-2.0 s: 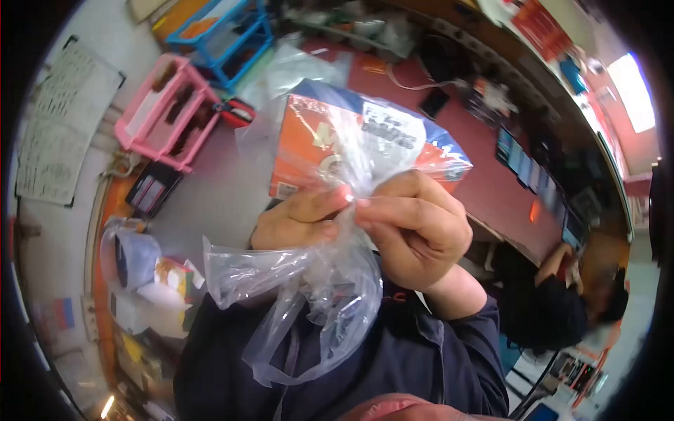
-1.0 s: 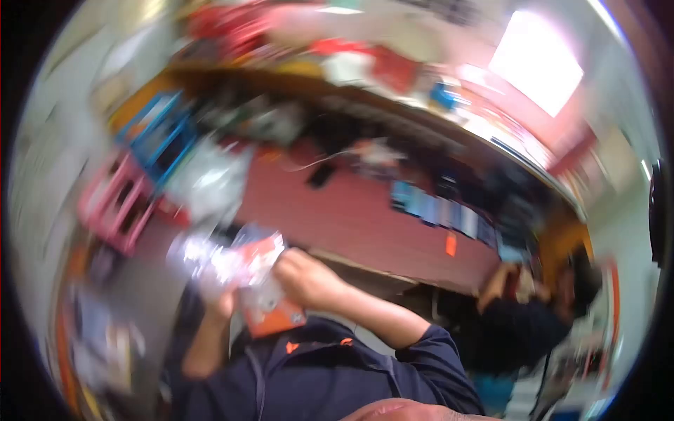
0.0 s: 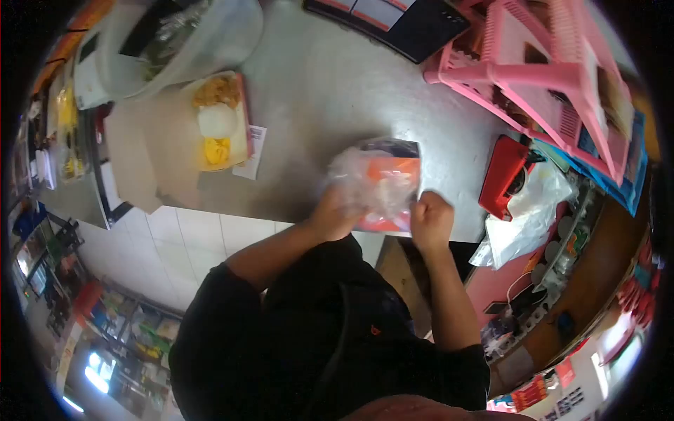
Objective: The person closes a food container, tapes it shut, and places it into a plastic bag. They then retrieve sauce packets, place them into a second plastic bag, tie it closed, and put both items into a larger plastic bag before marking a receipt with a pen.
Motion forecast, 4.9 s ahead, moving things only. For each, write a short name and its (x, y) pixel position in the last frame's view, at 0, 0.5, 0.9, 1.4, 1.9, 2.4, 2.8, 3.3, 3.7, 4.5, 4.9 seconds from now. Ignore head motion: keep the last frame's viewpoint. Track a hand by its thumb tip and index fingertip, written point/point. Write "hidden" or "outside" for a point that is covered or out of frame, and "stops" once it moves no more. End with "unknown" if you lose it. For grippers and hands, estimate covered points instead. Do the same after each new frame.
orange and navy box in clear plastic bag: (383, 189) (364, 174) (367, 192) (425, 393) (452, 393) outside outside outside (498, 417) (497, 419) outside
left hand: (366, 210)/(372, 198) (355, 212)/(366, 198) (366, 227)/(371, 214) (430, 392)/(437, 387) (449, 393)/(451, 392) outside outside outside outside outside outside
right hand: (422, 200)/(425, 206) (360, 60)/(371, 21) (415, 124)/(418, 90) (437, 387)/(438, 389) (443, 396)/(442, 395) outside outside outside outside outside outside

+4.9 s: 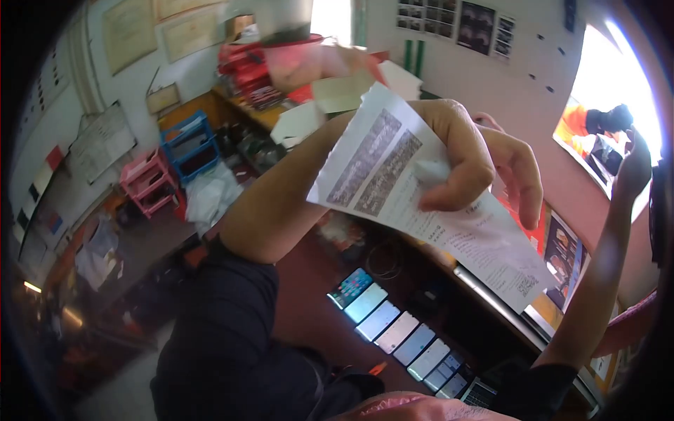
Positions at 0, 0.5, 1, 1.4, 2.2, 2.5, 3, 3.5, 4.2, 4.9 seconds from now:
long white paper receipt: (421, 189) (191, 277) (202, 307) (215, 283) hidden hidden hidden hidden hidden hidden
left hand: (405, 218)/(405, 204) (197, 257)/(191, 249) (138, 312)/(137, 302) (129, 326)/(128, 324) unknown
right hand: (631, 140)/(627, 129) (166, 272)/(204, 229) (200, 300)/(200, 300) (213, 269)/(219, 277) (121, 328)/(124, 326) (104, 366)/(106, 365) unknown

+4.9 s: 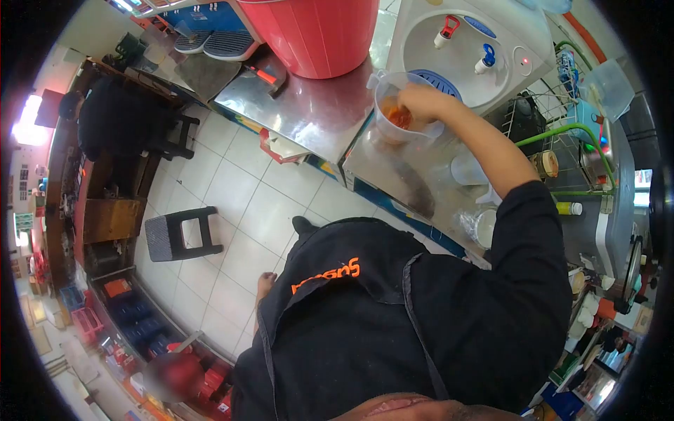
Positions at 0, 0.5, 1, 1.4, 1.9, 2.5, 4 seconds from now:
bunch of orange sauce packets: (397, 115) (404, 109) (392, 120) (414, 87) (512, 46) (428, 88) (164, 245)
left hand: (276, 274)/(273, 274) (279, 272)/(276, 273) (273, 273)/(270, 274) (277, 280)/(275, 281) (273, 262)/(269, 261) (280, 214)/(275, 209) (160, 272)/(151, 263)
right hand: (417, 115)/(410, 111) (421, 105)/(413, 100) (402, 114)/(399, 114) (428, 83)/(422, 79) (529, 45)/(519, 34) (436, 74)/(430, 73) (151, 258)/(147, 247)

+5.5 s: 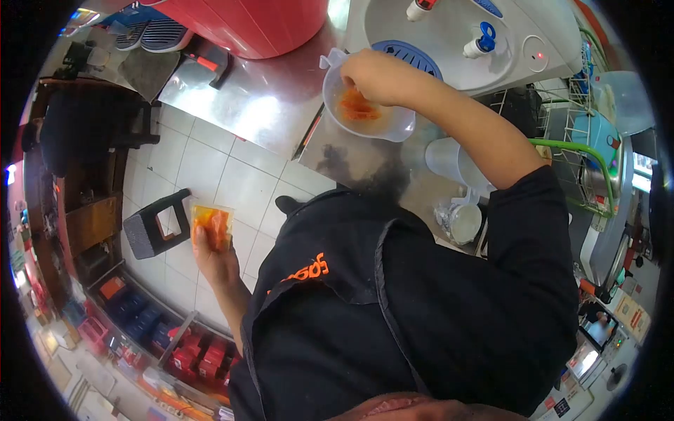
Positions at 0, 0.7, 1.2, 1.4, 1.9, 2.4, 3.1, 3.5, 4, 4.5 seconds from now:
bunch of orange sauce packets: (212, 225) (216, 209) (222, 205) (224, 197) (239, 193) (183, 270) (130, 335) (138, 360) (131, 359) (129, 354)
single orange sauce packet: (356, 102) (353, 90) (354, 91) (396, 54) (388, 72) (341, 80) hidden hidden hidden hidden
left hand: (197, 230)/(203, 216) (199, 210)/(206, 197) (201, 209)/(209, 197) (202, 201)/(211, 190) (214, 197)/(221, 183) (162, 292)/(162, 277) (122, 358)/(121, 351) (134, 369)/(133, 366) (127, 363)/(130, 363) (120, 361)/(123, 362)
right hand: (367, 89)/(356, 88) (366, 82)/(356, 81) (374, 99)/(368, 97) (393, 68)/(386, 59) (387, 88)/(385, 83) (338, 86)/(337, 80) (105, 328)/(102, 326) (115, 317)/(115, 315) (109, 298)/(112, 295) (93, 278)/(94, 277)

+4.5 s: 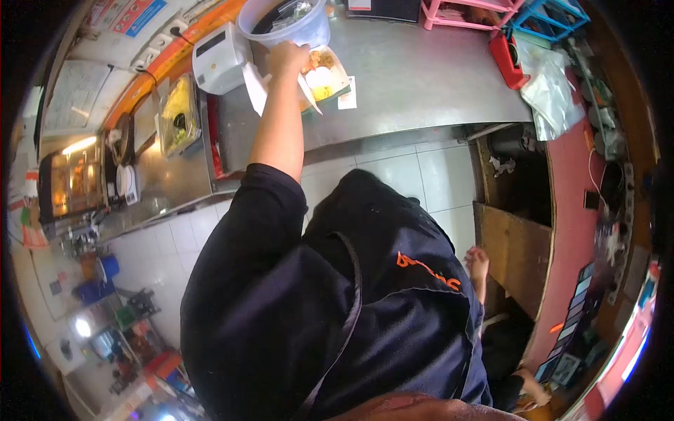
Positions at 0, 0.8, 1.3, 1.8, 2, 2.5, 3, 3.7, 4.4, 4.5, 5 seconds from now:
bunch of orange sauce packets: (303, 79) (336, 74) stops
order receipt with orange highlights: (348, 94) (348, 94) (348, 94) (358, 98) (373, 69) (191, 202) (120, 294) (73, 208) (94, 169) (97, 167) (106, 174)
left hand: (300, 45)/(290, 50) (403, 103)/(405, 104) (376, 163)/(371, 163) (370, 235)/(363, 238) (384, 249)/(381, 251) (194, 331)/(145, 304) (118, 359)/(105, 312) (64, 241)/(67, 213) (89, 176)/(88, 174) (89, 178)/(90, 173) (88, 179)/(100, 172)
right hand: (472, 250)/(470, 248) (466, 170)/(463, 160) (453, 118)/(443, 116) (364, 74)/(364, 72) (378, 58)/(378, 57) (158, 215)/(118, 167) (138, 254)/(129, 240) (168, 185)/(169, 181) (96, 153)/(96, 150) (96, 163)/(96, 163) (139, 147)/(145, 145)

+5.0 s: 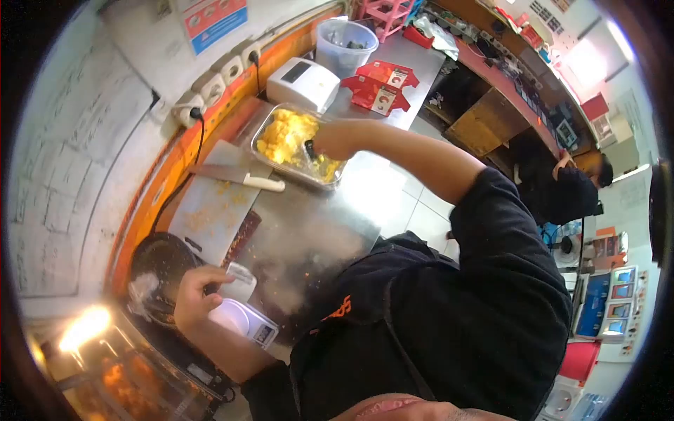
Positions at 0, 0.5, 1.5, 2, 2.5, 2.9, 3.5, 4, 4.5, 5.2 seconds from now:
bunch of orange sauce packets: (383, 78) (383, 78) (383, 78) (383, 78) (383, 78) (383, 78) (383, 78) (383, 78) (403, 66) hidden
order receipt with orange highlights: (238, 282) (360, 62) (323, 62) (327, 64) (332, 60) (327, 59) (330, 40) (369, 47) (392, 53) (418, 65)
red takeaway box of chicken and rice: (388, 76) (388, 76) (388, 76) (388, 76) (388, 76) (388, 76) (388, 76) (386, 74) (407, 65) (424, 66)
small clear packet of green leaves: hidden hidden hidden hidden hidden (352, 49) (384, 72) (399, 66) (418, 56) hidden
left hand: (219, 301)/(230, 279) (375, 59)/(354, 57) (354, 57)/(337, 56) (352, 61)/(333, 53) (358, 55)/(338, 49) (352, 55)/(332, 50) (355, 33)/(337, 34) (389, 59)/(379, 65) (407, 47)/(399, 46) (427, 58)/(419, 51)
right hand: (332, 152)/(329, 154) (494, 173)/(490, 170) (378, 39)/(374, 39) (365, 24)/(363, 26) (361, 47)/(357, 45) (364, 23)/(368, 24) (397, 37)/(387, 34) (424, 36)/(420, 33) (448, 59)/(447, 60) (411, 26)/(412, 27)

